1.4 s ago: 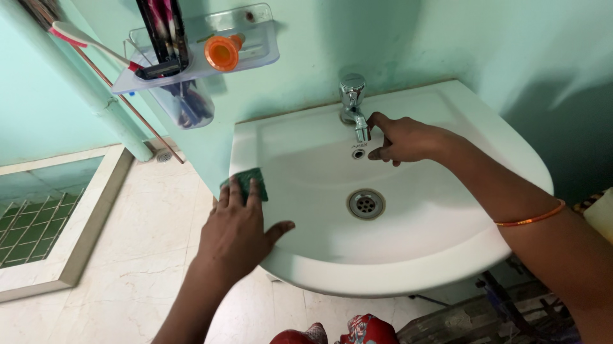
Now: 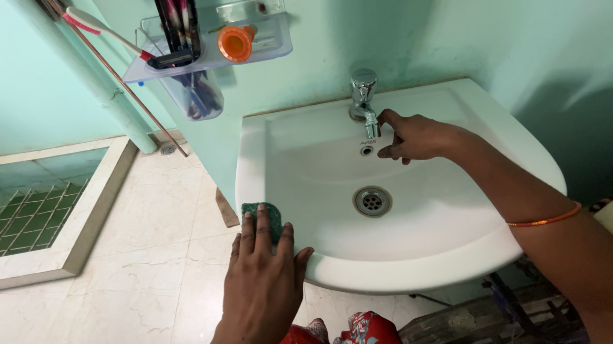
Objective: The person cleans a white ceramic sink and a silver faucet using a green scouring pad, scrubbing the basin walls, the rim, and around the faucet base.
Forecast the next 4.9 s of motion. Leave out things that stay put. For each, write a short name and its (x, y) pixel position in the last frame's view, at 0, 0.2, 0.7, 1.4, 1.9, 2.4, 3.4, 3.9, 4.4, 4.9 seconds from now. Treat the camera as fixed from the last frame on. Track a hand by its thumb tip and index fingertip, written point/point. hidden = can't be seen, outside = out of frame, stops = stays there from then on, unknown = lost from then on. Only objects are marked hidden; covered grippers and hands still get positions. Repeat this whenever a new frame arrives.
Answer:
green scouring pad: (262, 220) (280, 227) (284, 244) (259, 234) (314, 262) (362, 269) (384, 268) (262, 231) (286, 247) (272, 238)
left hand: (308, 248)/(287, 224) (325, 259)/(305, 233) (338, 297)/(296, 242) (324, 299)/(266, 238) (372, 332)/(335, 248) (379, 302)/(393, 259) (413, 336)/(394, 256) (308, 289)/(272, 223) (324, 305)/(297, 239) (319, 291)/(285, 229)

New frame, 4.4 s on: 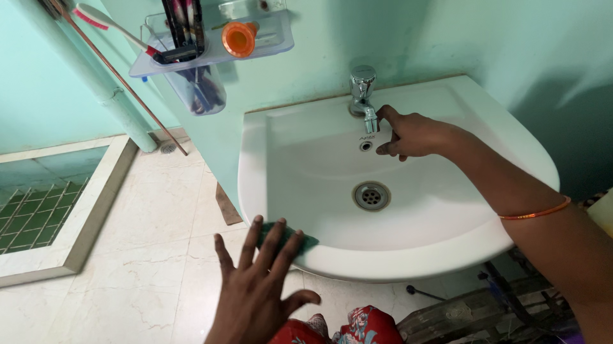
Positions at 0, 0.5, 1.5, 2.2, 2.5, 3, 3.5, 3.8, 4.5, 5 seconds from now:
green scouring pad: (285, 241) (272, 232) (338, 257) (290, 245) (372, 254) (362, 257) (506, 207) (509, 216) (453, 101) (397, 105)
left hand: (323, 297)/(296, 233) (318, 284)/(285, 223) (381, 313)/(345, 246) (345, 308)/(300, 228) (416, 333)/(381, 238) (425, 340)/(373, 222) (357, 239)/(333, 208) (352, 239)/(333, 212) stops
right hand: (379, 152)/(380, 122) (378, 153)/(380, 123) (377, 153)/(382, 121) (379, 153)/(381, 124) (409, 100)/(418, 99) (382, 285)/(380, 266) (498, 231)/(509, 215) (499, 236)/(516, 216) (456, 111)/(461, 100) (403, 113)/(398, 106)

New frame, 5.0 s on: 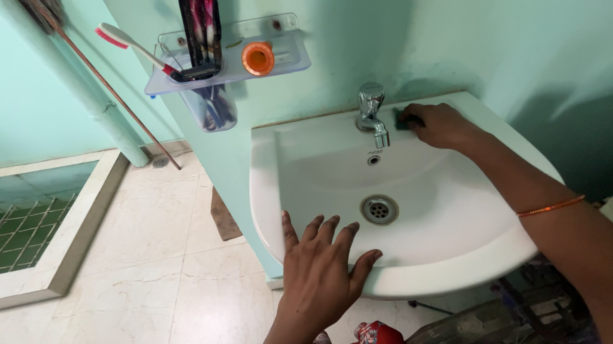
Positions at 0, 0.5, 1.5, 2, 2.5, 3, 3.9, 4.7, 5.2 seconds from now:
green scouring pad: (405, 118) (390, 124) (395, 120) (404, 111) (407, 134) (357, 148) (293, 138) (286, 139) (309, 137)
left hand: (375, 251)/(350, 229) (376, 251)/(353, 226) (375, 250)/(353, 227) (373, 248)/(352, 227) (373, 249)/(352, 228) (372, 221)/(353, 172) (318, 189)/(288, 139) (323, 186)/(283, 139) (338, 192)/(310, 140)
right hand: (412, 126)/(405, 120) (397, 137)/(390, 130) (415, 139)/(396, 128) (418, 132)/(402, 116) (405, 130)/(407, 124) (378, 158)/(363, 140) (400, 148)/(391, 148) (393, 158)/(388, 162) (395, 177)/(390, 177)

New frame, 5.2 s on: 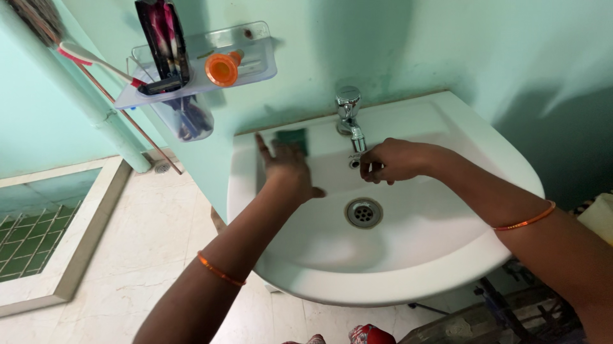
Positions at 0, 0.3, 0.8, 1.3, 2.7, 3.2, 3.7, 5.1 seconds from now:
green scouring pad: (291, 142) (279, 157) (314, 178) (310, 179) (291, 182) (325, 194) (330, 192) (369, 206)
left hand: (322, 196)/(293, 145) (295, 198)/(286, 174) (331, 209)/(313, 182) (304, 217)/(299, 206) (293, 221)/(288, 217) (315, 218)/(310, 212) (319, 207)/(310, 209) (309, 211)/(310, 213)
right hand: (375, 180)/(371, 179) (371, 184)/(368, 182) (368, 189)/(368, 189) (368, 190)/(368, 190) (369, 192)/(371, 189) (363, 197)/(354, 193) (366, 211)/(329, 208) (378, 204)/(378, 198)

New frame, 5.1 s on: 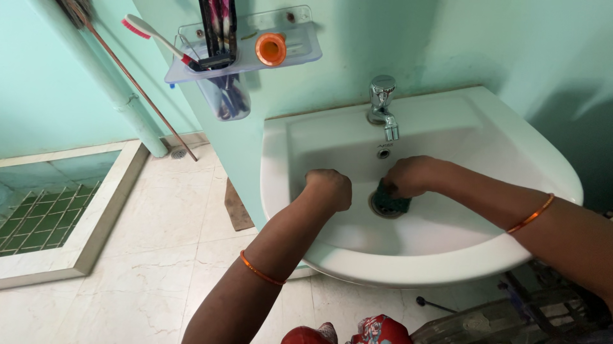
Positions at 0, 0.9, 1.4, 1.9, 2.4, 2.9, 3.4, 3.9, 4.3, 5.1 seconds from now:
green scouring pad: (391, 198) (405, 189) (418, 178) (422, 171) (417, 168) (412, 165) (406, 162) (393, 167) (368, 170) (365, 169)
left hand: (332, 198)/(332, 201) (340, 201)/(337, 198) (349, 203)/(337, 197) (352, 203)/(339, 196) (354, 203)/(338, 196) (353, 202)/(340, 196) (353, 202)/(338, 196) (353, 203)/(337, 197) (352, 203)/(338, 198) (354, 207)/(340, 199)
right hand: (400, 195)/(400, 190) (408, 189)/(412, 185) (425, 187)/(428, 177) (442, 167)/(442, 167) (446, 165)/(446, 163) (426, 157)/(442, 155) (414, 161)/(424, 158) (401, 174)/(408, 162) (385, 187)/(378, 164) (389, 186)/(382, 165)

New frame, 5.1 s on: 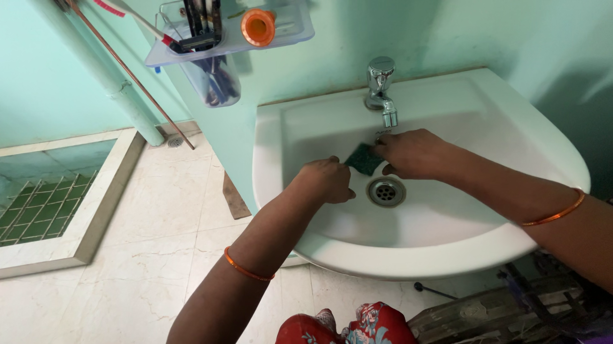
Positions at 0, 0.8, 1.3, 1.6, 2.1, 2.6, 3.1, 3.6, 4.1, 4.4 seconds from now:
green scouring pad: (364, 159) (361, 153) (370, 148) (370, 149) (380, 145) (370, 160) (382, 171) (373, 154) (362, 133) (395, 122)
left hand: (352, 198)/(338, 190) (353, 198)/(343, 176) (353, 197)/(349, 171) (354, 196)/(349, 171) (356, 196)/(350, 170) (355, 195)/(348, 167) (352, 190)/(345, 180) (341, 182)/(341, 183) (338, 184)/(335, 184) (336, 185)/(334, 185)
right hand: (389, 176)/(381, 154) (386, 170)/(375, 148) (396, 156)/(399, 152) (394, 154)/(392, 151) (394, 172)/(402, 154) (373, 183)/(366, 149) (403, 189)/(404, 183) (376, 181)/(368, 178) (377, 144)/(376, 140) (415, 137)/(410, 121)

